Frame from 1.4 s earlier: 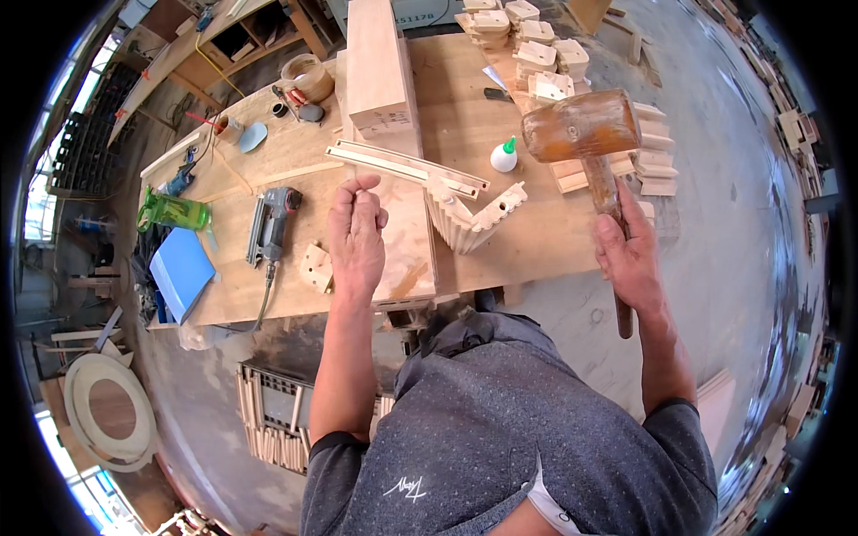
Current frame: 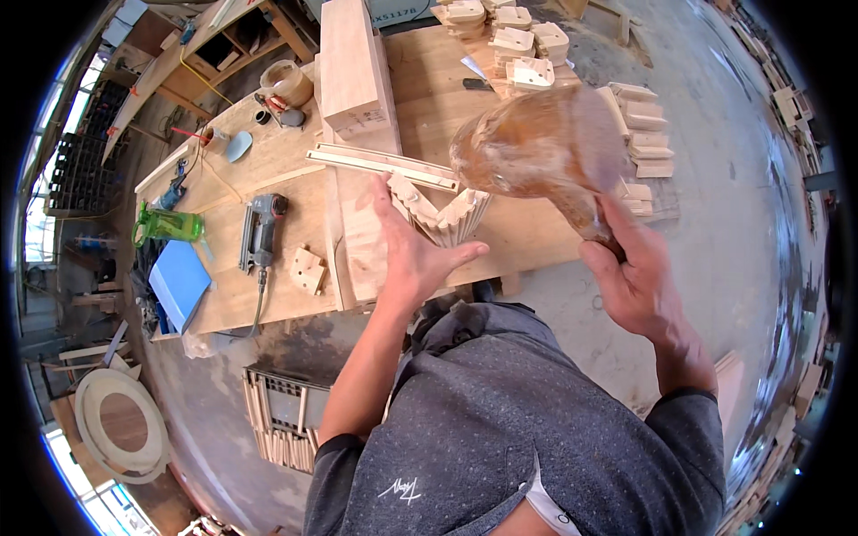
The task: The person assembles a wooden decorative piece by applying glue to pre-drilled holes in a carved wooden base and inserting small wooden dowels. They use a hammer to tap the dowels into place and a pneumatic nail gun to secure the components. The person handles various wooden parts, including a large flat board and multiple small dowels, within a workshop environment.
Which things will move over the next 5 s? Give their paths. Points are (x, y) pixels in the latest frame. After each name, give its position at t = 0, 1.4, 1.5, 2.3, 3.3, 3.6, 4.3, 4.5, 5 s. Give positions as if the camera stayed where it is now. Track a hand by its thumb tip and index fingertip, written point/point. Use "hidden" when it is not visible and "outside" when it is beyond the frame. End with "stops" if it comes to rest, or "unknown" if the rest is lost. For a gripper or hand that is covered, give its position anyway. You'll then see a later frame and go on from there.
wooden mallet: (556, 161) (523, 147) (529, 142) (537, 190) (539, 228) stops
fluted V-shaped wooden corner piece: (441, 221) (447, 215) (448, 215) (447, 223) (447, 223) (447, 223) (449, 205) (442, 211) (426, 221)
flat wooden cap block with holes: (307, 271) (307, 271) (307, 271) (308, 270) (349, 159) (436, 172) (390, 199) (393, 206) (422, 175)
left hand: (478, 243)/(370, 176) (474, 221)/(405, 174) (474, 221)/(405, 173) (324, 286)/(287, 281) (356, 206)/(339, 88) (402, 182)/(421, 83) (480, 216)/(400, 166) (480, 209)/(400, 166) (475, 204)/(390, 167)
right hand: (587, 248)/(587, 181) (565, 224)/(559, 173) (568, 218)/(564, 170) (559, 223)/(563, 213) (426, 40)/(377, 128) (469, 90)/(425, 127) (482, 212)/(426, 151) (491, 216)/(426, 164) (496, 209)/(425, 140)

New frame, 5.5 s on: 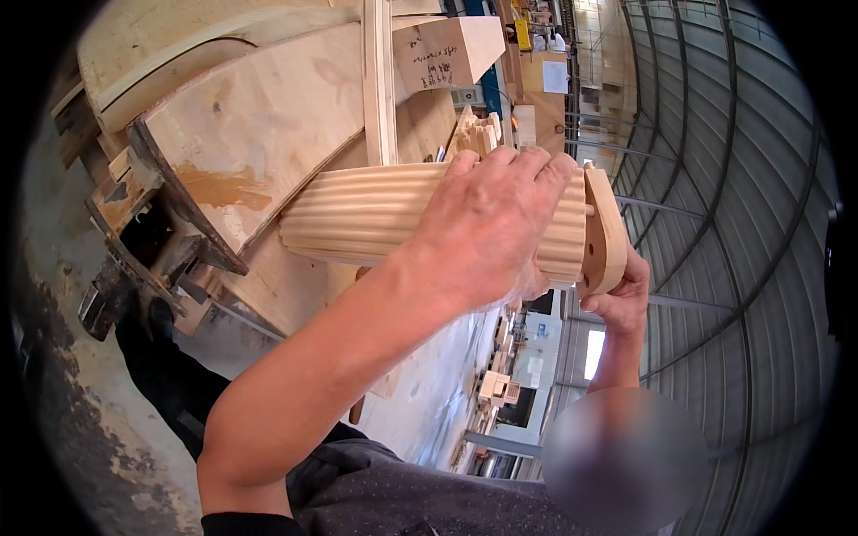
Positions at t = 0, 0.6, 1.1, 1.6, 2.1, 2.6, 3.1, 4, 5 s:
fluted V-shaped wooden corner piece: (429, 218) (444, 221) (447, 215) (467, 220) (479, 264) (478, 270) (453, 256) (694, 211) (656, 67)
flat wooden cap block with holes: (602, 230) (593, 227) (599, 229) (653, 247) (652, 261) (646, 259) (613, 256) (782, 217) (775, 113)
left hand: (529, 263)/(557, 166) (528, 255)/(561, 166) (519, 280)/(566, 162) (520, 289)/(553, 156) (552, 239)/(493, 141) (544, 241)/(499, 149) (520, 209)/(477, 156) (710, 203)/(741, 151) (697, 70)/(726, 73)
right hand: (586, 314)/(594, 212) (565, 319)/(593, 230) (588, 308)/(600, 238) (563, 302)/(588, 239) (554, 275)/(553, 205) (544, 274)/(523, 206) (457, 309)/(464, 252) (682, 213)/(644, 178) (632, 116)/(585, 74)

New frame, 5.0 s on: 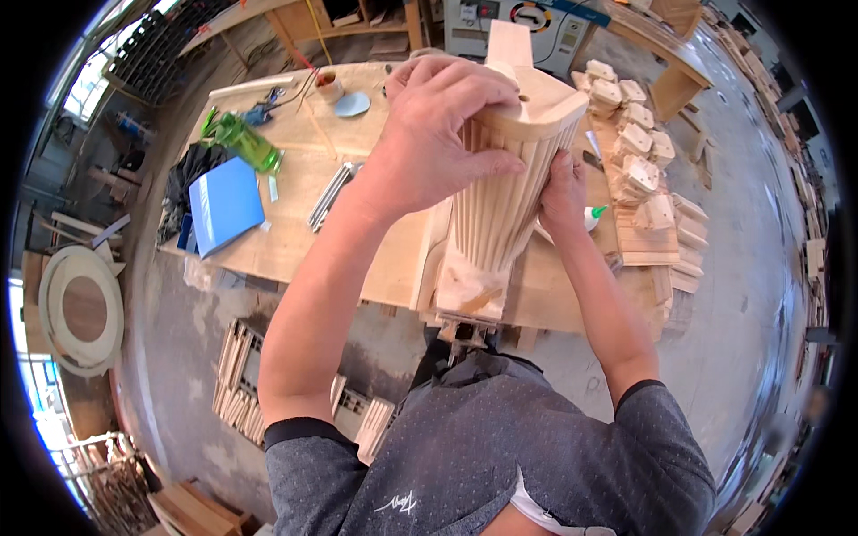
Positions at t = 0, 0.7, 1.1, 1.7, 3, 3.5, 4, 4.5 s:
fluted V-shaped wooden corner piece: (501, 194) (494, 174) (504, 173) (482, 215) (483, 230) stops
flat wooden cap block with holes: (526, 102) (498, 115) (505, 120) (488, 166) (515, 188) stops
gray and red pneumatic nail gun: (335, 194) (335, 194) (335, 194) (335, 194) (355, 195) (327, 220) (686, 452) (665, 396)
left hand: (503, 161)/(507, 102) (520, 197)/(437, 130) (523, 190)/(459, 117) (512, 225)/(441, 152) (361, 222)/(349, 216) (339, 285)/(321, 261) (443, 450)/(455, 413) (475, 246)/(527, 179)
right hand: (559, 148)/(528, 141) (549, 153)/(506, 142) (556, 159)/(514, 144) (520, 201)/(510, 184) (497, 321)/(514, 300) (305, 308)/(335, 255) (720, 502)/(739, 457) unknown

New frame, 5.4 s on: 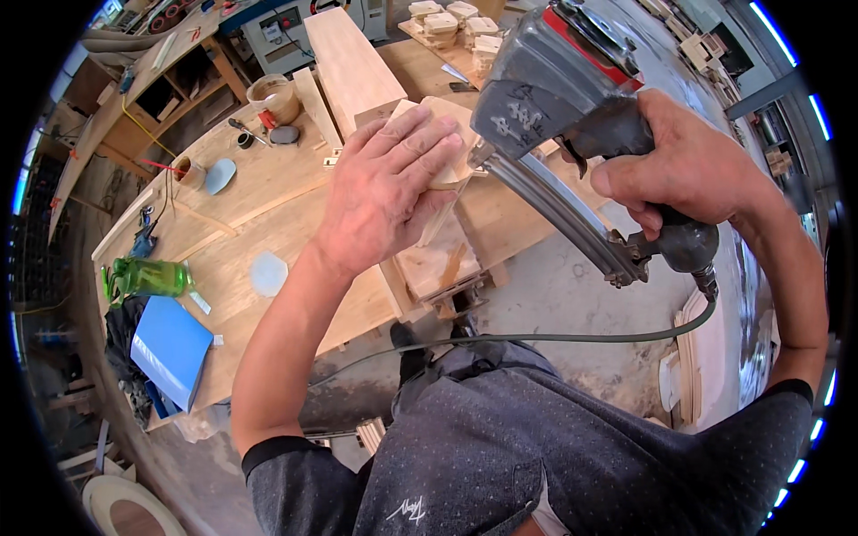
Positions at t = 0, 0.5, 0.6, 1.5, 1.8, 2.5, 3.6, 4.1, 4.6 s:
fluted V-shaped wooden corner piece: (434, 217) (441, 214) (442, 214) hidden hidden hidden hidden (416, 201) (416, 201)
flat wooden cap block with holes: (440, 141) (438, 142) (437, 142) (429, 144) (429, 145) (427, 148) (415, 125) (435, 137) (435, 137)
gray and red pneumatic nail gun: (576, 134) (565, 118) (565, 119) (563, 114) (558, 116) (553, 146) (529, 141) (589, 237) (315, 277)
left hand: (445, 193)/(456, 139) (444, 194)/(455, 143) (445, 194)/(456, 143) (444, 195)/(451, 144) (444, 197)/(454, 146) (444, 206)/(431, 108) (443, 195)/(431, 98) (454, 257)/(380, 217) (373, 380)/(372, 350)
right hand: (599, 184)/(618, 184) (616, 186)/(599, 134) (617, 186)/(600, 135) (621, 184)/(599, 136) (625, 183)/(610, 132) (600, 212)/(600, 198) (593, 215)/(567, 185) (594, 278)/(587, 253) (325, 358)/(311, 322)

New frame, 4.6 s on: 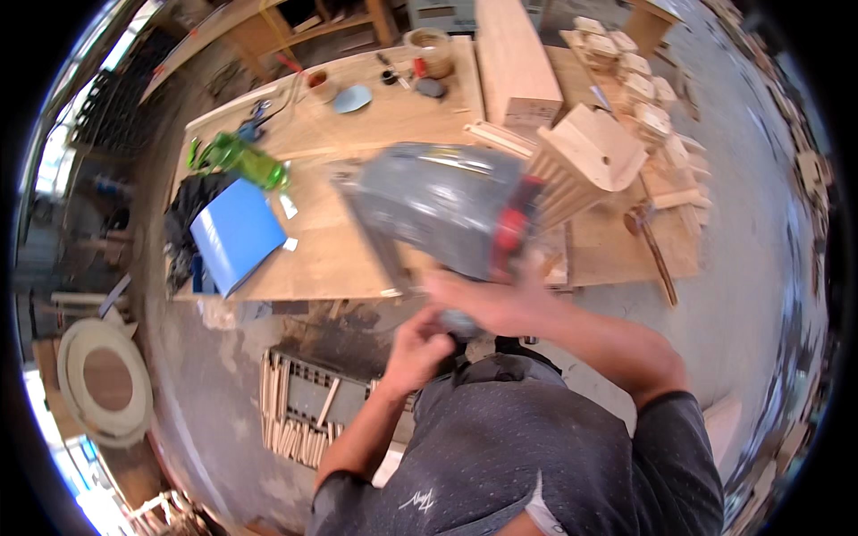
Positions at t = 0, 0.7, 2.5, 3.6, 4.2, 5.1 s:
fluted V-shaped wooden corner piece: (563, 188) (563, 188) (658, 175) (523, 210) (549, 209) (582, 193)
flat wooden cap block with holes: (595, 147) (595, 147) (498, 176) hidden (574, 184) hidden
gray and red pneumatic nail gun: (442, 221) (310, 233) stops
white glue bottle with green nozzle: (623, 169) (623, 169) (623, 169) (623, 169) (625, 161) (676, 149)
left hand: (446, 337)/(453, 311) (312, 258)/(318, 271) (563, 229)/(556, 125) (571, 241)/(521, 178) (579, 225)/(535, 159) (602, 215)/(548, 141)
right hand: (429, 295)/(426, 258) (545, 245)/(593, 212) (598, 200)/(581, 153) (605, 203)/(613, 193) (612, 172)/(616, 161) (680, 195)/(674, 133)

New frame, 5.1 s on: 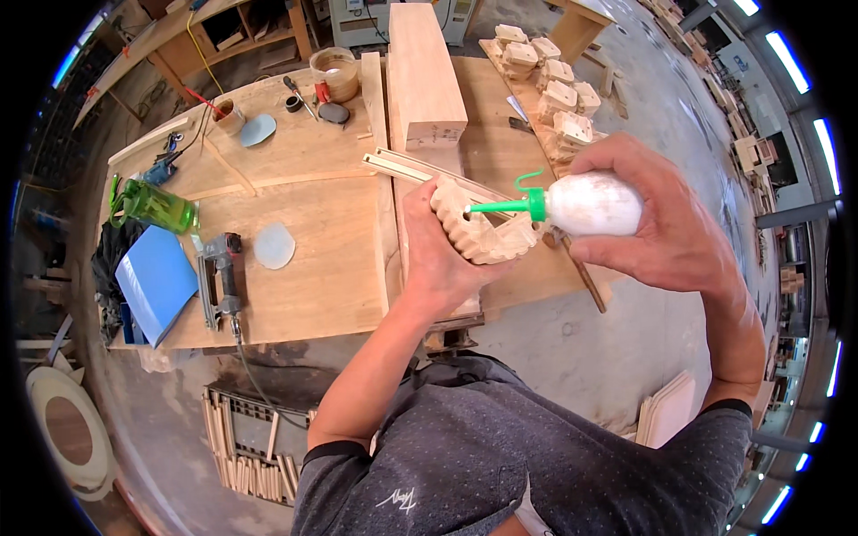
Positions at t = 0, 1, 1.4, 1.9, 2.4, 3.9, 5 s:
fluted V-shaped wooden corner piece: (480, 236) (492, 236) (484, 237) (471, 237) (450, 243) (504, 237) (527, 203)
white glue bottle with green nozzle: (585, 205) (570, 214) (569, 214) (588, 230) (646, 255) (596, 228) hidden
left hand: (506, 255)/(440, 182) (508, 256)/(442, 183) (508, 255)/(442, 183) (508, 255)/(439, 183) (503, 254)/(433, 189) (510, 258)/(435, 180) (241, 413)/(233, 415)
right hand: (592, 244)/(588, 172) (588, 256)/(581, 181) (594, 246)/(581, 183) (590, 261)/(588, 199) (637, 280)/(640, 231) (600, 235)/(599, 201) (597, 234)/(594, 249)

